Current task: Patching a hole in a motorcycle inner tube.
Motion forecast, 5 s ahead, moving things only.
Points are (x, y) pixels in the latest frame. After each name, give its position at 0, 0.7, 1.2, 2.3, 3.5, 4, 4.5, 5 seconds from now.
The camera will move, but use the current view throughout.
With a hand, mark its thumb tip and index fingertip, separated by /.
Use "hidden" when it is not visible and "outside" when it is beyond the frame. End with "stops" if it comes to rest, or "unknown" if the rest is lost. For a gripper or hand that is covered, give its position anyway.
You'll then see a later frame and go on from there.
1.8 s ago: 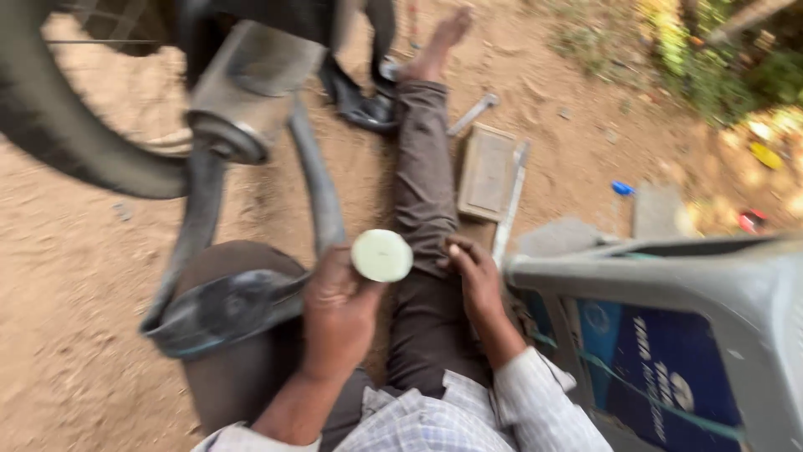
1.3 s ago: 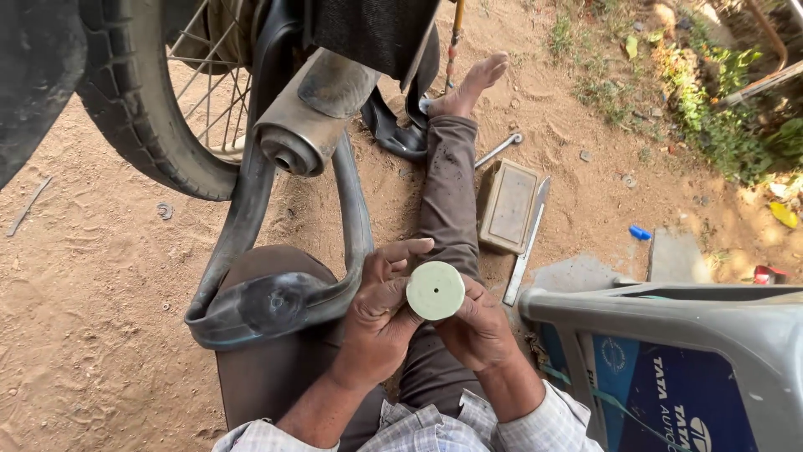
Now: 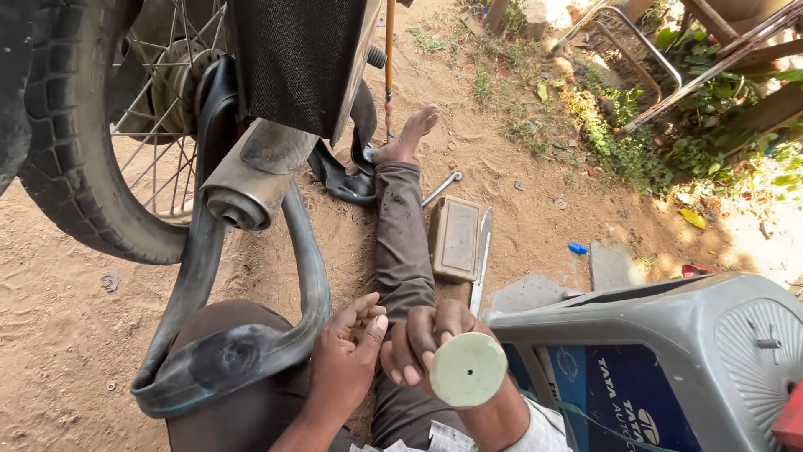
pale green round valve patch with brass stem: (468, 370) (431, 331) (415, 319) (416, 323) (312, 255) (363, 248) (355, 310) (360, 292)
black rubber inner tube: (228, 360) (228, 360) (228, 360) (228, 360) (228, 360) (300, 302) (255, 311) (237, 317)
left hand: (383, 320)/(378, 298) (385, 332)/(383, 295) (401, 338)/(390, 304) (410, 340)/(390, 303) (241, 402)/(280, 361) (209, 285)/(264, 270) (151, 315)/(213, 284) (148, 333)/(216, 290)
right hand: (478, 342)/(453, 345) (458, 339)/(412, 326) (426, 329)/(401, 331) (429, 325)/(404, 319) (329, 263)/(323, 261) (378, 260)/(369, 255) (377, 309)/(368, 299) (377, 297)/(370, 286)

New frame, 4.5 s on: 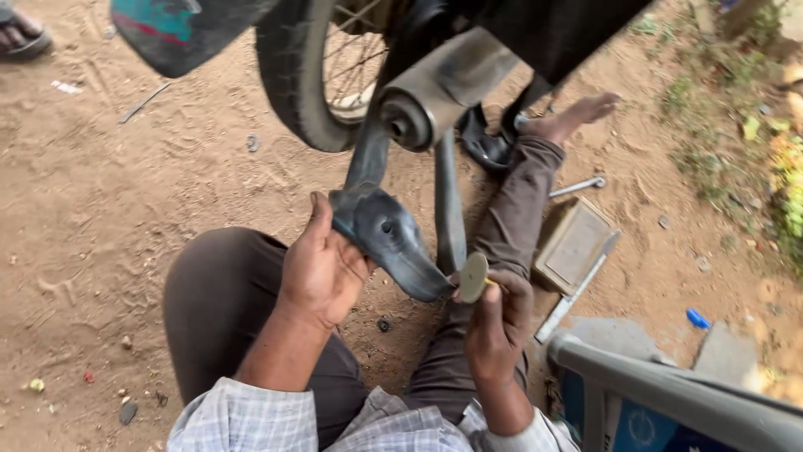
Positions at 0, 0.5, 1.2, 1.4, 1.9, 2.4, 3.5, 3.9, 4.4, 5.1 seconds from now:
pale green round valve patch with brass stem: (473, 277) (480, 262) (498, 248) (494, 238) (503, 259) (508, 266) (454, 270) (456, 273) (445, 271) (470, 268)
black rubber inner tube: (384, 232) (371, 229) (389, 230) (388, 235) (386, 249) (386, 251) (382, 240) (384, 242) (390, 244) (378, 236)
left hand: (312, 193)/(364, 191) (310, 208)/(371, 198) (334, 213)/(382, 202) (333, 221)/(381, 214) (332, 252)/(361, 283) (323, 271)/(352, 294) (322, 249)/(349, 275) (336, 259)/(373, 280) (354, 270)/(359, 306) (328, 248)/(381, 252)
right hand: (495, 288)/(490, 274) (494, 276)/(493, 263) (513, 266)/(507, 234) (512, 255)/(504, 220) (524, 269)/(504, 253) (519, 269)/(503, 259) (482, 277)/(479, 260) (484, 278)/(478, 263) (473, 275)/(468, 261) (498, 274)/(488, 258)

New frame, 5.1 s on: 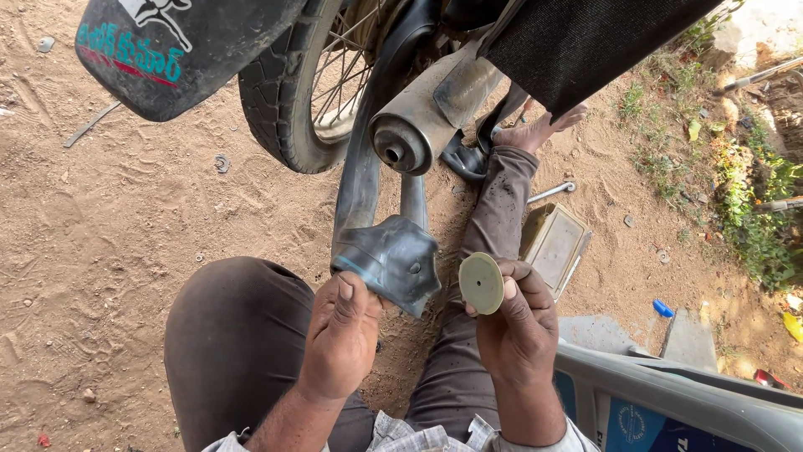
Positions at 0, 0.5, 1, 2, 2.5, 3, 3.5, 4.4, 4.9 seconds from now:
pale green round valve patch with brass stem: (481, 284) (469, 278) (457, 278) (461, 279) (462, 278) (465, 281) (474, 277) (520, 289) (534, 294)
black rubber inner tube: (394, 261) (395, 258) (395, 256) (375, 280) (376, 275) (377, 275) (367, 268) (398, 274) (371, 269)
left hand: (344, 278)/(396, 276) (347, 276)/(398, 264) (390, 306)/(374, 341) (438, 399)/(429, 274) (416, 387)/(424, 283) (416, 384)/(429, 285) (393, 369)/(418, 283) outside/(411, 383) unknown
right hand: (509, 288)/(498, 272) (496, 289)/(490, 268) (485, 289)/(483, 270) (485, 287)/(480, 274) (490, 287)/(484, 274) (494, 289)/(488, 274) (501, 287)/(494, 271) (548, 290)/(523, 269) (561, 309)/(527, 277)

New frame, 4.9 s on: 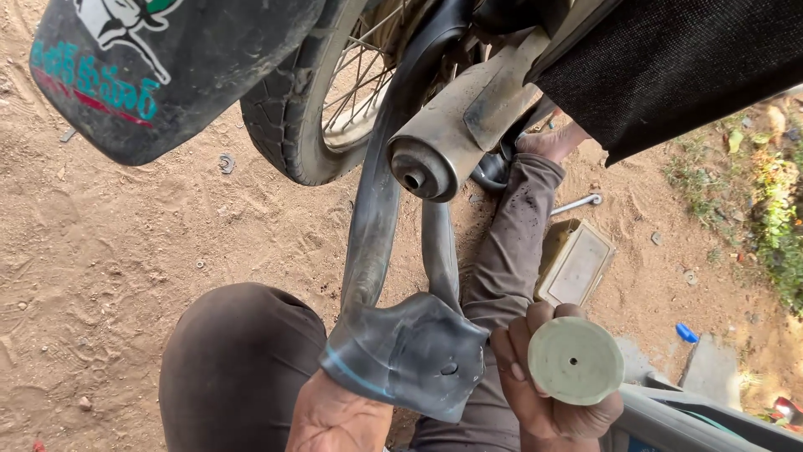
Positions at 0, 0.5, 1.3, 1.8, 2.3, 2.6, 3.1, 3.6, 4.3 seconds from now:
pale green round valve patch with brass stem: (575, 360) (579, 401) outside outside outside outside (491, 351) (484, 351) (478, 343)
black rubber inner tube: (389, 311) (370, 294) (410, 306) (409, 311) (415, 322) (416, 323) (415, 327) (404, 326) (399, 351)
right hand: (608, 386)/(566, 337) (617, 410)/(566, 358) outside outside outside outside (506, 373)/(523, 360) (497, 366)/(516, 358) (485, 369)/(503, 355)

